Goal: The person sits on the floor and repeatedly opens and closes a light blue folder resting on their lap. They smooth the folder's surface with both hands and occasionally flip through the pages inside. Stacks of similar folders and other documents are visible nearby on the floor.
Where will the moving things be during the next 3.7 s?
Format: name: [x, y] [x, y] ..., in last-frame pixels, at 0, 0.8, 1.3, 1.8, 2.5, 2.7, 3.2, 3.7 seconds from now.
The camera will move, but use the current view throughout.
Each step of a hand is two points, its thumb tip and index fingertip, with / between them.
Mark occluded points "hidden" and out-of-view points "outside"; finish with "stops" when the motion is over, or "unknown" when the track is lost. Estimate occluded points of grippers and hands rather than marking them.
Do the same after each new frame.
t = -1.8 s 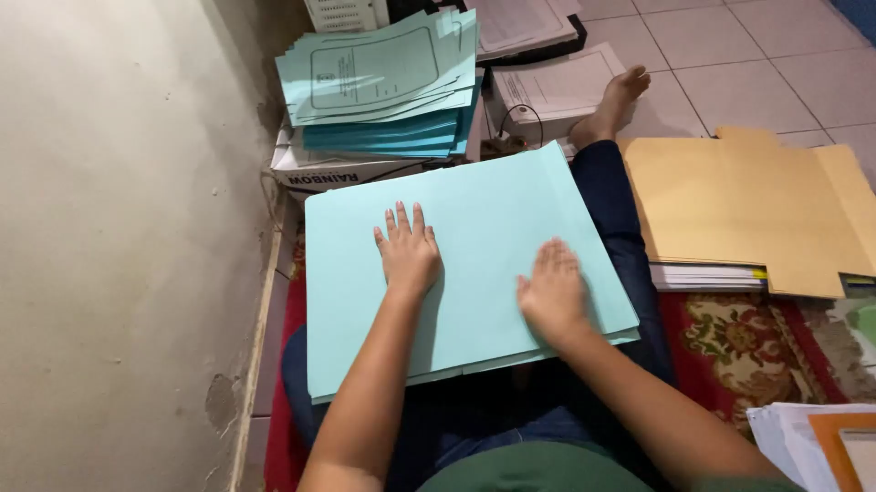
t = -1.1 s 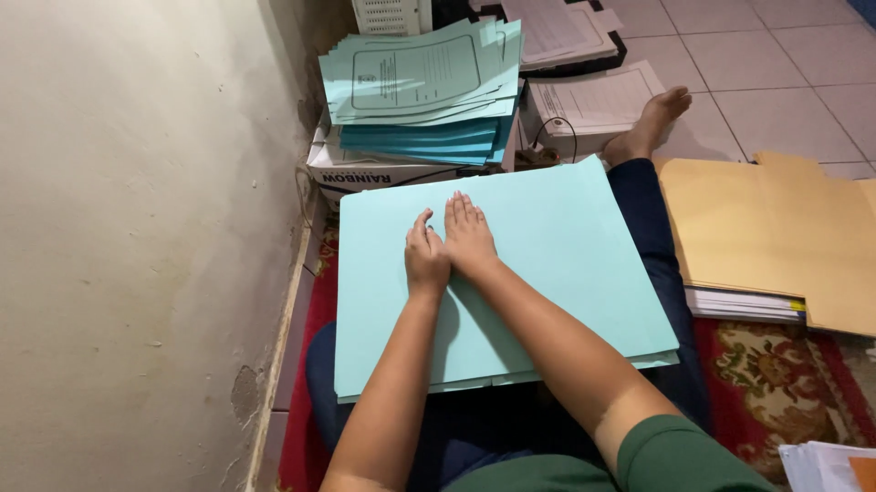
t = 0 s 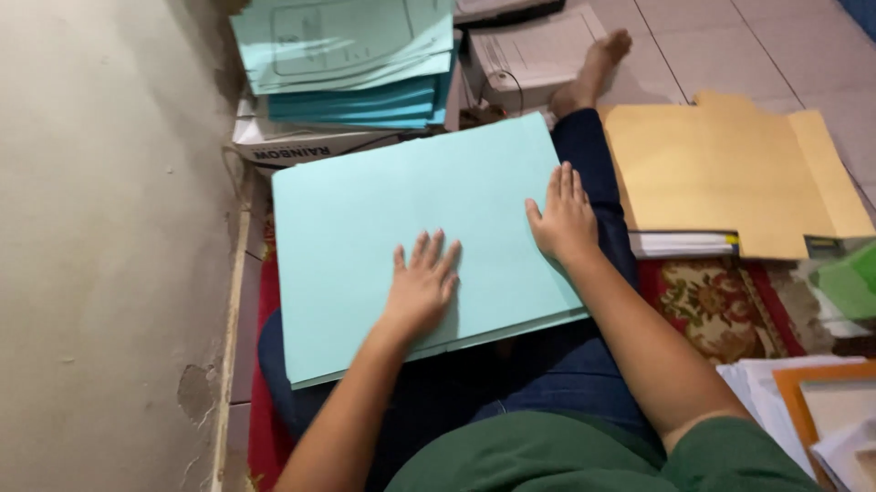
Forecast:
left hand: [454, 276]/[459, 246] [415, 233]/[401, 196] [400, 232]/[390, 200] [432, 210]/[425, 185] [413, 213]/[397, 189] [400, 219]/[396, 187] [396, 220]/[392, 192] [418, 235]/[416, 201]
right hand: [528, 201]/[558, 172] [429, 243]/[434, 201] [409, 180]/[424, 149] [517, 196]/[545, 168] [514, 198]/[543, 169] [461, 236]/[478, 198] [438, 184]/[444, 156] [514, 187]/[538, 160]

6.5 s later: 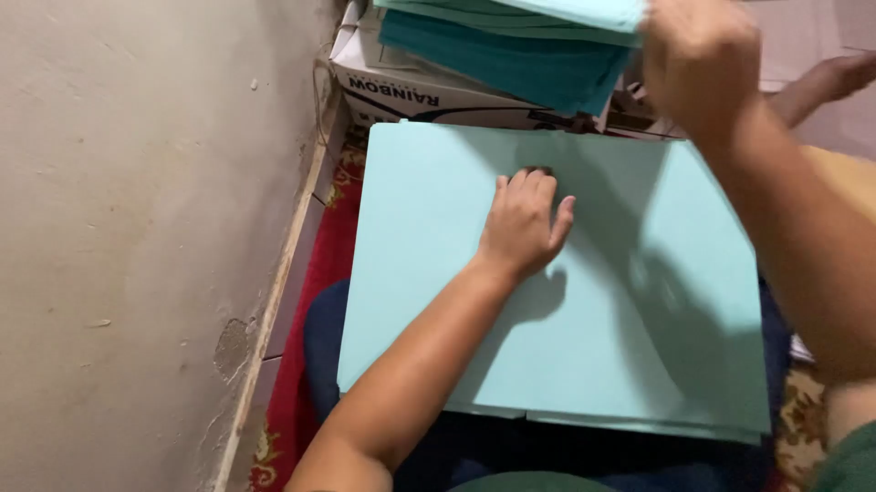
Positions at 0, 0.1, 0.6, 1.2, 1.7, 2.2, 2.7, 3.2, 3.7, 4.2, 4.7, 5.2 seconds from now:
light blue printed folder: hidden [586, 76] [663, 399] [652, 329] [678, 330] [665, 328] [666, 314] [668, 315] [675, 327] [679, 334] [646, 297] [684, 332]
left hand: [563, 203]/[552, 188] [551, 193]/[553, 168] [546, 336]/[551, 289] [524, 286]/[533, 250] [532, 297]/[553, 262] [544, 291]/[548, 252] [551, 300]/[548, 257] stops

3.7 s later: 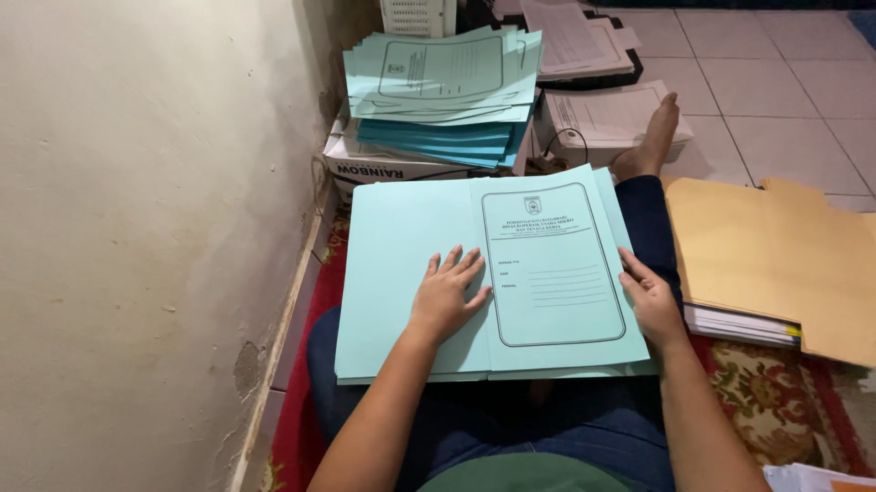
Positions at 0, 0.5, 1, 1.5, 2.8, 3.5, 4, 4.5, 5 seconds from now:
light blue printed folder: [554, 268] [552, 268] [550, 269] [557, 266] [502, 279] [497, 278] [493, 280] stops
right hand: [620, 275]/[619, 247] [591, 287]/[593, 257] [599, 278]/[621, 264] [619, 250]/[610, 249] [489, 312]/[485, 282] [591, 294]/[611, 267] [583, 293]/[602, 260] [560, 222]/[584, 196] [578, 256]/[599, 231]

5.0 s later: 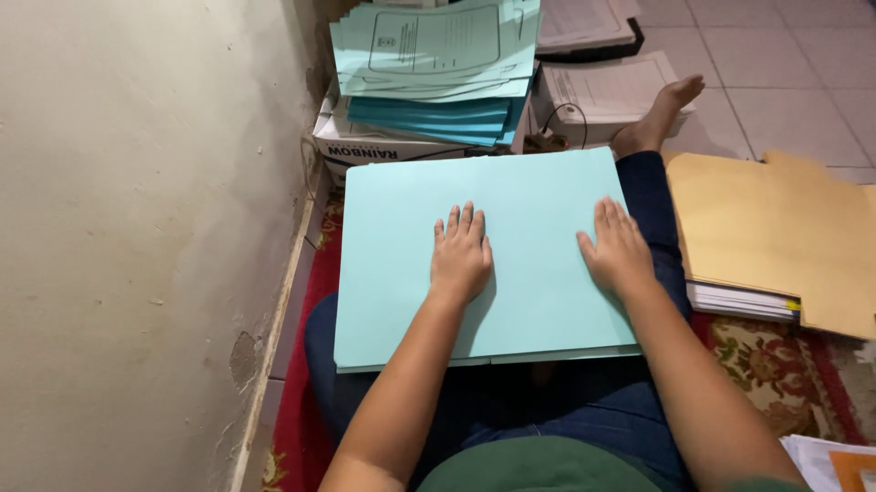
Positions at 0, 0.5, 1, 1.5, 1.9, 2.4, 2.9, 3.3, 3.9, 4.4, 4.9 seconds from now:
left hand: [483, 240]/[482, 215] [464, 231]/[455, 205] [446, 223]/[440, 202] [448, 222]/[436, 201] [459, 234]/[455, 217] [502, 272]/[495, 240] [481, 208]/[470, 182] [481, 248]/[469, 219] [480, 251]/[471, 223] stops
right hand: [576, 234]/[598, 207] [461, 237]/[459, 203] [465, 257]/[469, 220] [437, 197]/[462, 167] [515, 181]/[548, 160] [575, 227]/[606, 204] stops

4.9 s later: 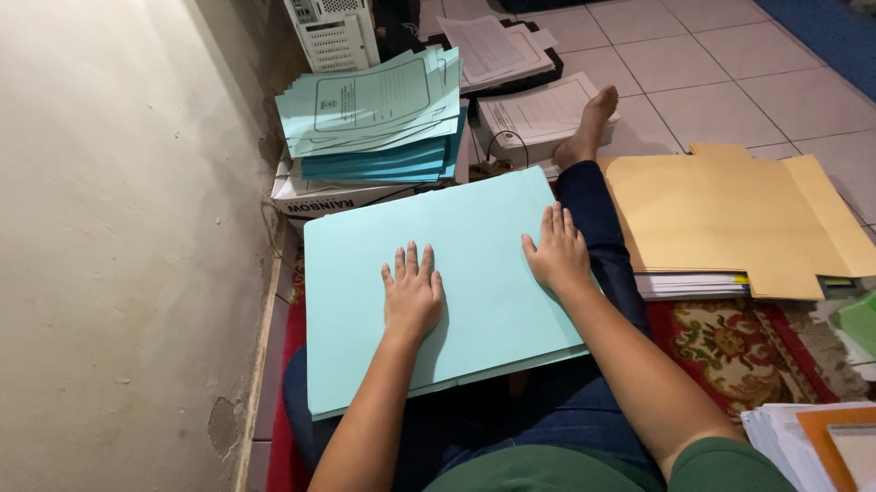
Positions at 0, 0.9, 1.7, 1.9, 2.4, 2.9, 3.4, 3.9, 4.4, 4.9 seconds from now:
left hand: [436, 275]/[430, 250] [421, 250]/[417, 228] [421, 253]/[423, 237] [427, 257]/[429, 238] [477, 325]/[474, 295] [448, 249]/[436, 226] [440, 275]/[430, 249] [410, 268]/[389, 241] [439, 273]/[429, 251] [434, 225]/[426, 204]
right hand: [524, 238]/[549, 212] [497, 258]/[516, 226] [483, 212]/[504, 186] [514, 237]/[530, 209] [519, 240]/[529, 213] [520, 239]/[530, 212] [516, 244]/[521, 216] [414, 272]/[408, 239] [498, 211]/[520, 187] [507, 222]/[528, 197]

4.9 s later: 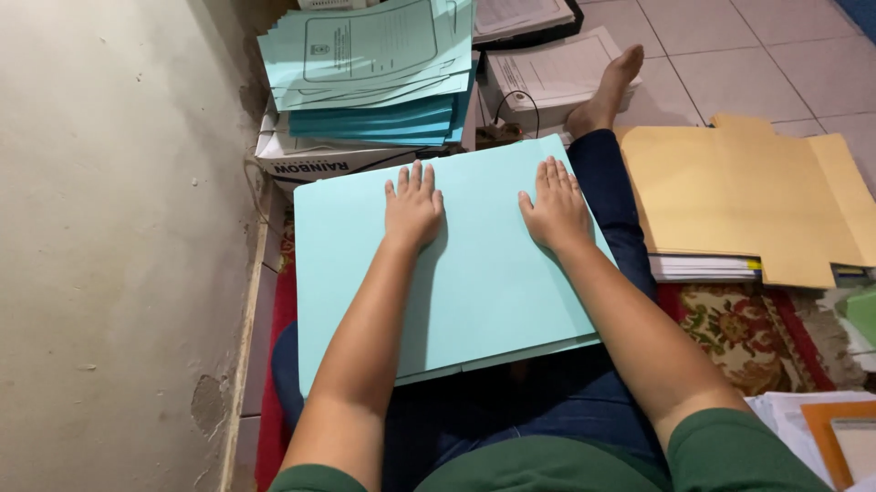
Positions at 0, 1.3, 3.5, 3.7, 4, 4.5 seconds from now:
light blue printed folder: [370, 41] [370, 41] hidden [372, 84] [426, 192] [497, 242]
left hand: [439, 194]/[430, 171] [440, 235]/[429, 207] [393, 214]/[397, 197] [405, 188]/[405, 187] [375, 197]/[370, 181] [445, 250]/[424, 241]
right hand: [519, 195]/[542, 168] [471, 225]/[494, 194] unknown

